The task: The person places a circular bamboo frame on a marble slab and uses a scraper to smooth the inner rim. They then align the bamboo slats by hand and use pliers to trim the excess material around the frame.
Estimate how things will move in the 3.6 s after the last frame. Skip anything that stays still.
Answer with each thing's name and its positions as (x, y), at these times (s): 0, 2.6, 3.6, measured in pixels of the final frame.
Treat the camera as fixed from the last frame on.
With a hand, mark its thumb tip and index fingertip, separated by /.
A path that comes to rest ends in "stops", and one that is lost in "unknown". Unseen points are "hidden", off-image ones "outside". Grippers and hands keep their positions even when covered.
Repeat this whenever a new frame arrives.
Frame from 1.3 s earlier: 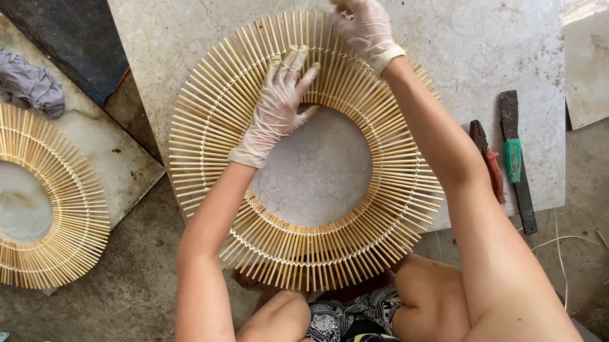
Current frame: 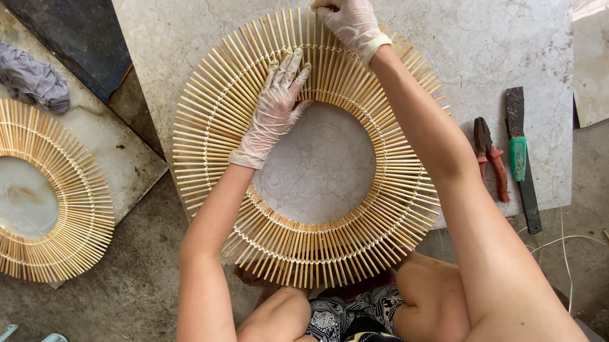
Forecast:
left hand: (310, 104)/(308, 62) (310, 99)/(278, 54) (311, 100)/(280, 55)
right hand: (316, 8)/(314, 3) (288, 3)/(299, 14) (285, 4)/(294, 3)

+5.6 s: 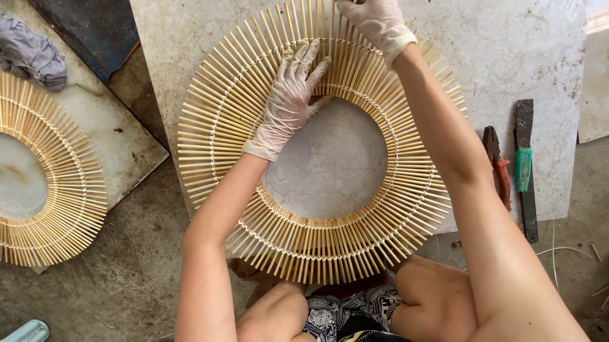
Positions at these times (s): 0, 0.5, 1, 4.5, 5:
left hand: (335, 101)/(325, 52) (328, 101)/(325, 56) (329, 103)/(315, 52) (317, 102)/(309, 56) (329, 100)/(324, 51)

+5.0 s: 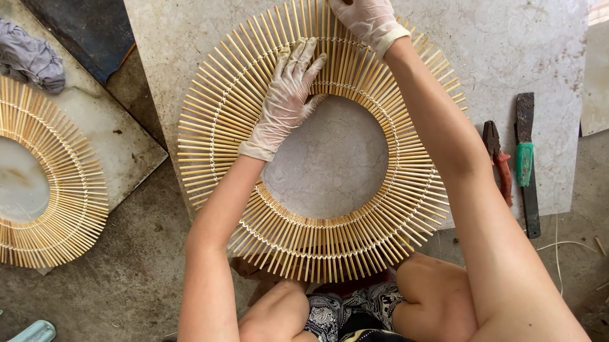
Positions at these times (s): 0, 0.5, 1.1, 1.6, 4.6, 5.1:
left hand: (329, 99)/(322, 50) (333, 96)/(319, 48) (331, 94)/(320, 46) (344, 102)/(346, 48) (321, 99)/(310, 48) (321, 96)/(312, 47)

